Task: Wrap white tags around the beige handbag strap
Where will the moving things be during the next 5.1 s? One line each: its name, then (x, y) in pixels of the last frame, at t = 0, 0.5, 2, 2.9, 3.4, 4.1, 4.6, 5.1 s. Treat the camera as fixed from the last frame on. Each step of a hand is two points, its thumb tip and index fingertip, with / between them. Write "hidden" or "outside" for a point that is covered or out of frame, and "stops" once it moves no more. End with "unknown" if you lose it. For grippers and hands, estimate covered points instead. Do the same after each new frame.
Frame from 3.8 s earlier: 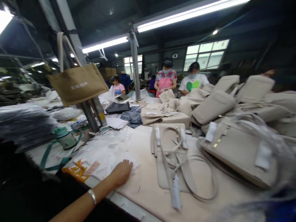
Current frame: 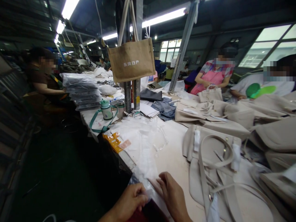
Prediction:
beige handbag with long straps: (215, 165) (215, 165) (213, 167) (217, 163) (219, 165) (223, 168) (225, 169) (221, 167)
translucent white plastic strap sleeve: (139, 187) (130, 171) (151, 178) (168, 193) (177, 192) (193, 198) (193, 193) (187, 185)
left hand: (147, 201)/(146, 202) (144, 184)/(146, 190) (167, 195)/(168, 201) (165, 191)/(169, 186) (179, 193)/(174, 193) (191, 195)/(188, 199) (190, 190)/(189, 192) (183, 182)/(184, 183)
right hand: (157, 182)/(158, 182) (166, 171)/(164, 177) (206, 187)/(208, 186) (203, 177)/(198, 176) (203, 184)/(199, 183) (213, 198)/(208, 198) (230, 202)/(216, 195) (222, 196)/(211, 192)

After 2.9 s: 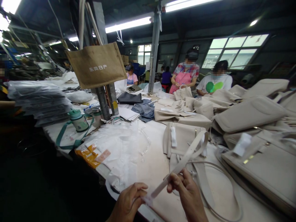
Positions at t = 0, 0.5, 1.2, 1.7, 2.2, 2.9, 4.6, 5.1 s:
beige handbag with long straps: (186, 155) (188, 157) (195, 159) (198, 160) (196, 157) (189, 157) (193, 159) (195, 162)
translucent white plastic strap sleeve: (144, 199) (151, 196) (164, 196) (165, 191) (161, 184) (147, 165) (151, 188) (150, 190)
left hand: (143, 197)/(146, 190) (154, 195)/(151, 196) (164, 194)/(163, 198) (164, 188)/(163, 191) (159, 182)/(160, 183) (152, 163)/(152, 166) (150, 185)/(152, 186) (165, 212)/(166, 215)
right hand: (173, 173)/(171, 173) (173, 179)/(171, 179) (182, 190)/(179, 191) (195, 189)/(187, 185) (191, 185)/(184, 183) (211, 205)/(207, 198) unknown

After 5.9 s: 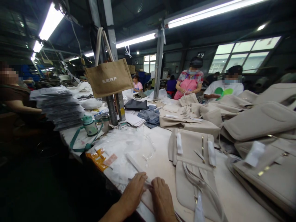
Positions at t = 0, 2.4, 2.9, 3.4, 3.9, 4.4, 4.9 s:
beige handbag with long straps: (194, 163) (198, 177) (198, 170) (197, 169) (196, 167) (195, 166) (191, 164)
translucent white plastic strap sleeve: (148, 184) outside outside (174, 214) (180, 204) (180, 206) (178, 196)
left hand: (141, 188)/(149, 178) outside unknown
right hand: (155, 189)/(152, 183) outside (176, 208)/outside (180, 197)/(171, 199) (191, 195)/(187, 197) (192, 205)/(188, 204) (200, 176)/(196, 178)

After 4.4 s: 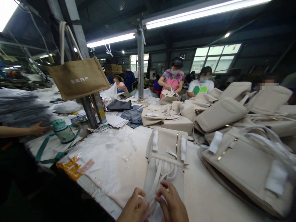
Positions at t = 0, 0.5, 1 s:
translucent white plastic strap sleeve: (151, 201) (151, 191) (156, 196)
left hand: (148, 199)/(145, 199) (145, 199)/(141, 204) (142, 194)/(141, 197)
right hand: (161, 197)/(158, 198) (171, 169)/(168, 171) (178, 162)/(175, 162)

